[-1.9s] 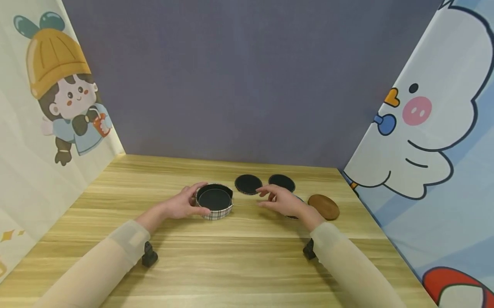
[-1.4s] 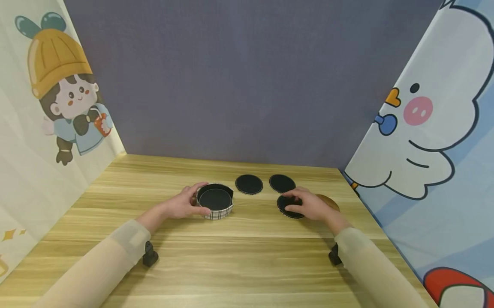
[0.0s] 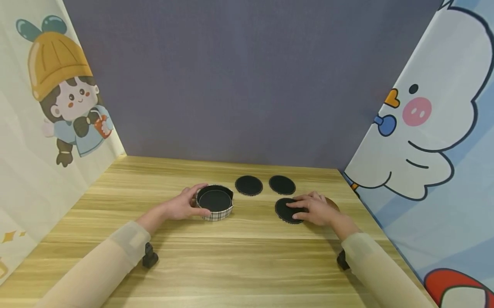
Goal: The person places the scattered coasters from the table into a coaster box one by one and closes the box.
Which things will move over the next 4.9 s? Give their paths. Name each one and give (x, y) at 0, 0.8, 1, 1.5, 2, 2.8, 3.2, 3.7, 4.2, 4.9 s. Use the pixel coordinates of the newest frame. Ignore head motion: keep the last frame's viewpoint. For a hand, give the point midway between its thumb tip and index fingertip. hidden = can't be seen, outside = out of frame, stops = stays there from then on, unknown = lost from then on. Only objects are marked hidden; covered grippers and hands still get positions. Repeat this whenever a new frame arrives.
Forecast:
black round coaster: (290, 210) (275, 223) (275, 225) (273, 232) (267, 234) (266, 234) (266, 234) (266, 234) (265, 235) (265, 228)
right hand: (292, 212) (276, 226) (275, 227) (274, 229) (274, 230) (267, 233) (266, 237) (265, 237) (265, 237) (265, 229)

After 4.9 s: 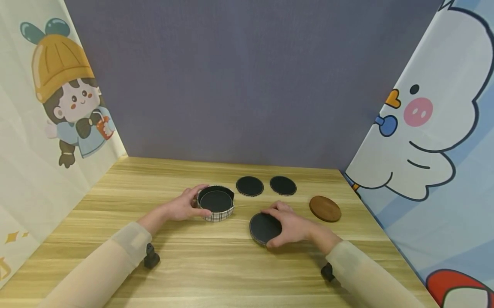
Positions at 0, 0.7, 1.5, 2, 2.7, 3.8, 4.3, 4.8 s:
black round coaster: (266, 228) (262, 216) (246, 208) (235, 203) (221, 197) (215, 200) stops
right hand: (266, 229) (263, 217) (246, 207) (234, 204) (219, 200) (215, 202) (229, 194) (263, 184)

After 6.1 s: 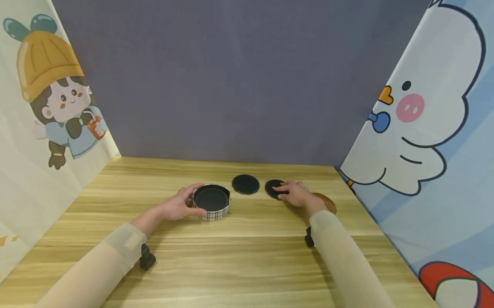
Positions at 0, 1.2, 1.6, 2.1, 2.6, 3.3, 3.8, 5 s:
black round coaster: (278, 190) (273, 214) (274, 214) (272, 218) (271, 223) (269, 226) (268, 226) (258, 213)
right hand: (278, 193) (274, 220) (274, 221) (273, 223) (274, 226) (267, 228) (267, 232) (256, 214)

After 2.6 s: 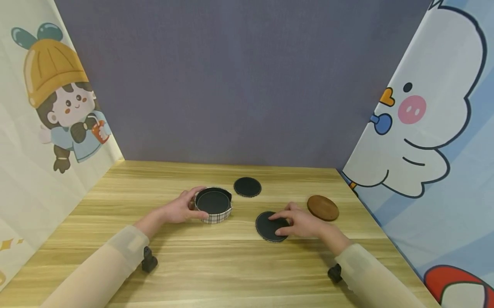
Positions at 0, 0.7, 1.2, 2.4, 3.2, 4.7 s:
black round coaster: (272, 226) (270, 228) (269, 229) (259, 215) (243, 205) (216, 200)
right hand: (275, 228) (268, 231) (268, 234) (258, 216) (241, 205) (215, 201)

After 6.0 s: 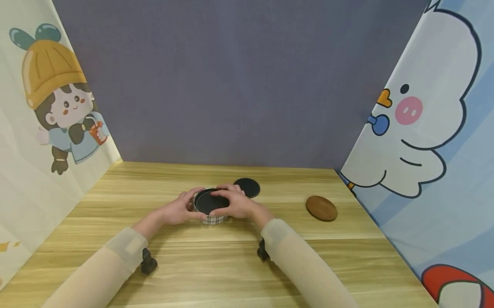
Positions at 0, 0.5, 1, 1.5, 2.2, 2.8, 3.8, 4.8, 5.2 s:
black round coaster: (247, 187) (247, 187) (247, 187) (247, 187) (247, 187) (246, 187) (251, 201) (259, 217) (261, 217)
right hand: (211, 204) (222, 205) (244, 207) (257, 207) (257, 197) (249, 193) (255, 210) (265, 229) (264, 226)

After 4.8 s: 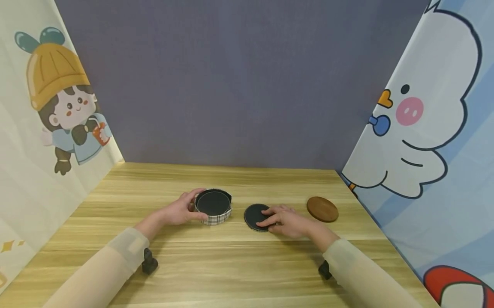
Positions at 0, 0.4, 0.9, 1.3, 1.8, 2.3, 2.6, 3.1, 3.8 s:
black round coaster: (259, 217) (260, 218) (261, 217) (260, 217) (260, 215) (255, 209) (248, 204) (233, 201) (218, 200)
right hand: (265, 230) (264, 226) (259, 224) (259, 225) (259, 218) (254, 211) (247, 207) (232, 202) (217, 201)

